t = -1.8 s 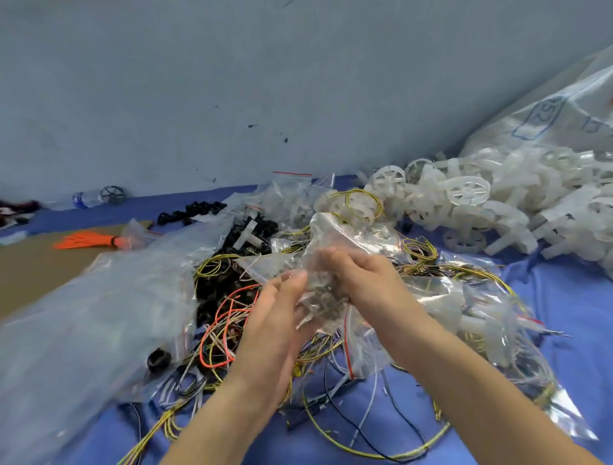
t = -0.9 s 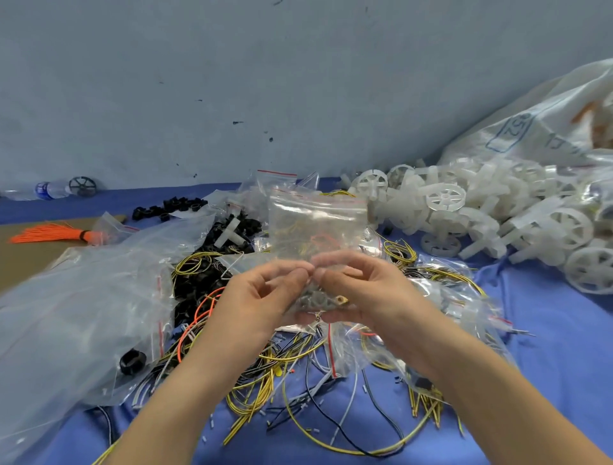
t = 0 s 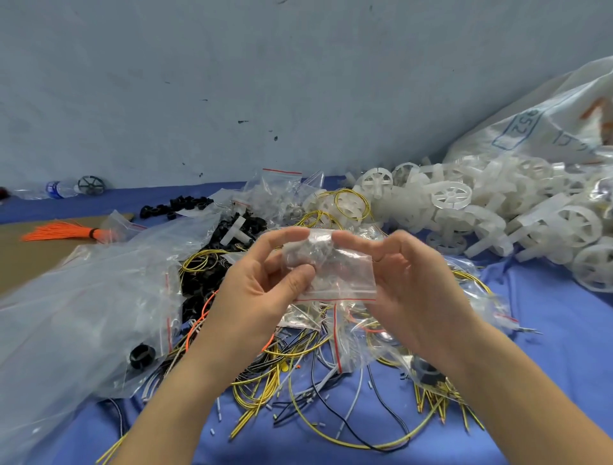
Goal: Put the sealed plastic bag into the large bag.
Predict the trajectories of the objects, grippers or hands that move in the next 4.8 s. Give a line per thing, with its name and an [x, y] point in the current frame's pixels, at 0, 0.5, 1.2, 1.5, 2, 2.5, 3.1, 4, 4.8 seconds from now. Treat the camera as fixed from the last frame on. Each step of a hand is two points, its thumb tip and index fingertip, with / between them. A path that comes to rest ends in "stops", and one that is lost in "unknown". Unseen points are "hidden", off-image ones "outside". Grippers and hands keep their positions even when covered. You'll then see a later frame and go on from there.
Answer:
small zip bag of metal hardware: [328, 268] [320, 270] [281, 287] [306, 303] hidden hidden hidden hidden hidden
clear zip bag filled with cables and white plastic parts: [421, 360] [421, 360] [421, 360] [420, 358] [436, 363] [448, 322] [404, 351] [380, 343] [383, 306]
left hand: [314, 271]/[313, 234] [305, 260]/[292, 253] [276, 284]/[269, 275] [303, 297]/[301, 290] [368, 340]/[365, 327] [355, 339]/[370, 325] [358, 369]/[356, 369] [316, 202]/[332, 189] [306, 220]/[305, 185]
right hand: [359, 253]/[324, 243] [346, 242]/[314, 244] [366, 273]/[323, 263] [345, 295]/[337, 305] [346, 298]/[331, 310] [331, 304]/[307, 300] [329, 287]/[345, 299] [410, 205]/[389, 200] [389, 206]/[373, 202]

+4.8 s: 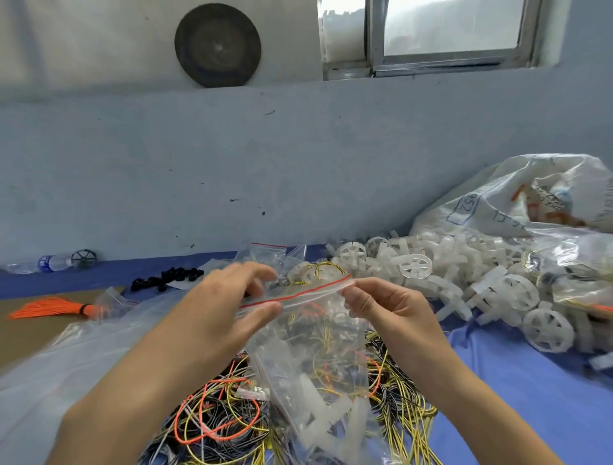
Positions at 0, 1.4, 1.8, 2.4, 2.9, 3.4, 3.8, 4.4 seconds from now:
clear zip bag filled with cables and white plastic parts: [318, 382] [303, 383] [306, 387] [309, 387] [307, 390] [310, 390] [314, 384] [323, 368]
left hand: [286, 308]/[285, 279] [300, 292]/[299, 307] [303, 306]/[302, 311] [299, 299]/[300, 311] [311, 311]/[295, 315] [306, 307]/[299, 321] [287, 310]/[281, 323] [274, 293]/[280, 298]
right hand: [347, 294]/[336, 291] [314, 295]/[309, 306] [321, 295]/[313, 299] [319, 299]/[311, 301] [302, 306]/[294, 305] [310, 303]/[303, 304] [322, 295]/[317, 299] [361, 263]/[352, 264]

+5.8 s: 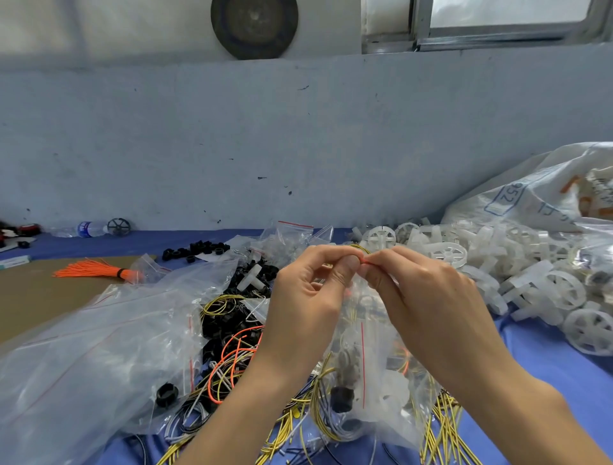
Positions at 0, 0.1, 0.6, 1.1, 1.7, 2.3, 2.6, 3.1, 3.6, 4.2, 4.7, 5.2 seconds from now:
clear zip bag filled with cables and white plastic parts: [369, 357] [371, 358] [368, 359] [370, 351] [356, 337] [481, 319] hidden outside outside outside outside outside
left hand: [357, 260]/[367, 256] [359, 261]/[363, 258] [358, 262]/[365, 262] [328, 252]/[331, 257] [287, 241]/[290, 246] [315, 251]/[315, 247] [422, 210]/[414, 206] outside outside outside [527, 210]/[516, 219] [177, 303]/[172, 309]
right hand: [363, 264]/[364, 271] [364, 263]/[364, 270] [360, 267]/[360, 268] [371, 268]/[367, 268] [407, 266]/[397, 259] [463, 241]/[467, 223] outside outside outside outside [551, 185]/[523, 185] [242, 272]/[238, 275]

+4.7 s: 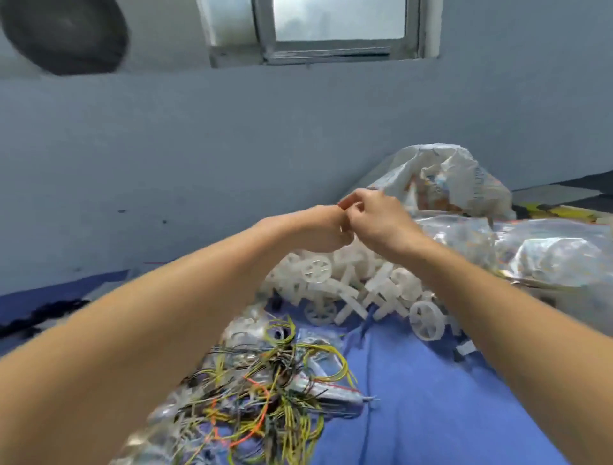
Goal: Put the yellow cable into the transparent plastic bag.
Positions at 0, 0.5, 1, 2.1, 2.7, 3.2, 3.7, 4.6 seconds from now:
empty clear zip bag with red seal: hidden hidden outside outside outside [253, 462] outside outside
left hand: [345, 231]/[342, 238] outside outside outside outside [163, 452]/outside [164, 456]/[178, 463] [165, 451]/outside
right hand: [355, 208]/[337, 208] [4, 384]/[11, 383] outside [41, 384]/[48, 394] [238, 410]/[247, 414] [252, 382]/[253, 376] outside/[152, 464] outside

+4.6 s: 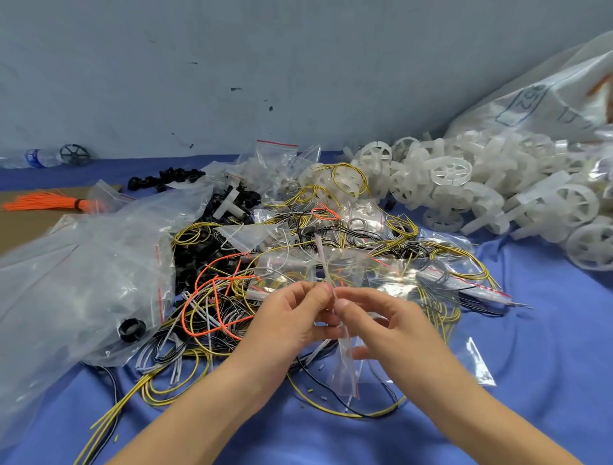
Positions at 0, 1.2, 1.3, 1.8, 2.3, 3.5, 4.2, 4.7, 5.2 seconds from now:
empty clear zip bag with red seal: [397, 316] [404, 322] [404, 321] [404, 320] [399, 322] [396, 316] [358, 298] [351, 271] [339, 284]
left hand: [332, 284]/[345, 300] [338, 301]/[343, 312] [338, 301]/[341, 313] [346, 298]/[348, 316] [338, 306]/[333, 323] [338, 307]/[324, 319] [302, 293]/[297, 307] [298, 261]/[295, 261] [346, 254]/[358, 274]
right hand: [336, 301]/[327, 290] [344, 305]/[333, 306] [342, 304]/[337, 312] [342, 307]/[349, 323] [343, 308]/[344, 313] [346, 303]/[353, 315] [379, 283]/[388, 299] [375, 260]/[389, 277] [326, 251]/[351, 258]

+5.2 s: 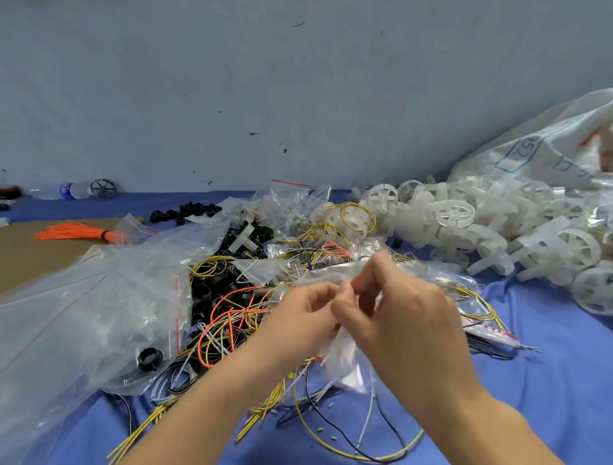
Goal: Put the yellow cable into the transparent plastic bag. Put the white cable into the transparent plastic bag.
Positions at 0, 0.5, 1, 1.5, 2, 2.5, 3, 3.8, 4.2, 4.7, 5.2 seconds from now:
empty clear zip bag with red seal: [350, 321] [379, 342] [383, 326] [387, 301] [379, 311] [387, 307] [407, 306] [440, 354] [438, 344] [419, 340] [424, 346]
left hand: [356, 292]/[367, 311] [368, 313]/[376, 321] [357, 297]/[382, 323] [374, 315]/[380, 324] [307, 288]/[334, 290] [354, 324]/[359, 327] [336, 300]/[349, 306] [364, 328]/[369, 340] [358, 362]/[380, 348] [365, 367]/[374, 367] [379, 367]/[373, 371]
right hand: [339, 291]/[362, 298] [430, 254]/[419, 248] [425, 273]/[399, 299] [448, 258]/[441, 293] [464, 269]/[462, 307] [463, 282]/[461, 309] [501, 284]/[497, 284] [371, 311]/[361, 315] [389, 292]/[379, 300] [406, 286]/[395, 292] [391, 291]/[384, 297]

